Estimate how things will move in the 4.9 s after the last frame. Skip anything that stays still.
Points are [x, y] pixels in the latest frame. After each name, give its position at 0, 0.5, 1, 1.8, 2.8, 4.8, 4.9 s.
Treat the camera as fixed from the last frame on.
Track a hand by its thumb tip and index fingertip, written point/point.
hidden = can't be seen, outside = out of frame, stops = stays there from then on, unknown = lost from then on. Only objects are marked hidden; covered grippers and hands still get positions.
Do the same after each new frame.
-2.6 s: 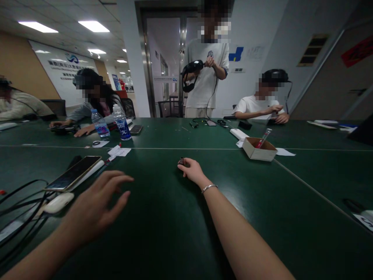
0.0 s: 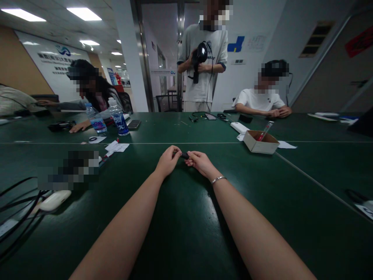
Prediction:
left hand: [180, 153]/[180, 153] [180, 154]/[179, 158] [180, 154]/[179, 163] [178, 150]/[177, 162] [178, 154]/[180, 151] [203, 149]/[210, 152] [185, 145]/[190, 145]

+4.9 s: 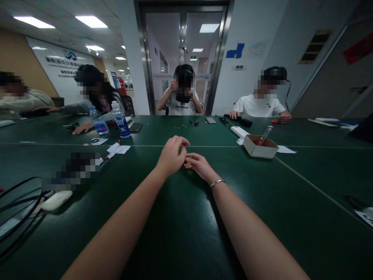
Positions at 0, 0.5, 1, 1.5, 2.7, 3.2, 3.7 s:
left hand: [184, 149]/[189, 148] [178, 158]/[179, 157] [178, 159]/[178, 155] [178, 158]/[180, 157] stops

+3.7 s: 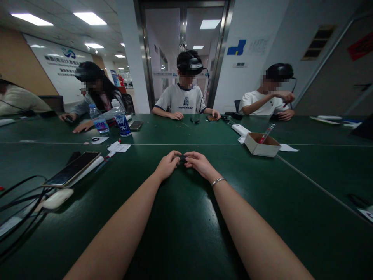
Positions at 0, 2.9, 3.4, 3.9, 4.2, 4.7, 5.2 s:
small black and silver USB flash drive: [182, 159] [89, 224] [177, 164] [185, 159] [185, 154] [187, 155] [187, 157]
left hand: [178, 158]/[181, 156] [98, 222]/[112, 203] [181, 170]/[182, 162] [190, 163]/[188, 160] [189, 156]/[186, 153] [187, 156]/[187, 154] [185, 152]/[183, 155]

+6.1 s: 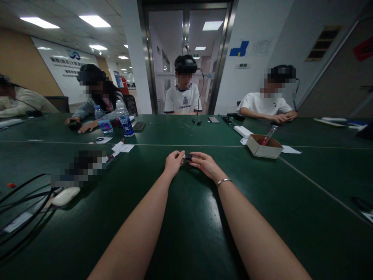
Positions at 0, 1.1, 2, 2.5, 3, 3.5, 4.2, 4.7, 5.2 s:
left hand: [185, 151]/[184, 158] [187, 156]/[185, 153] stops

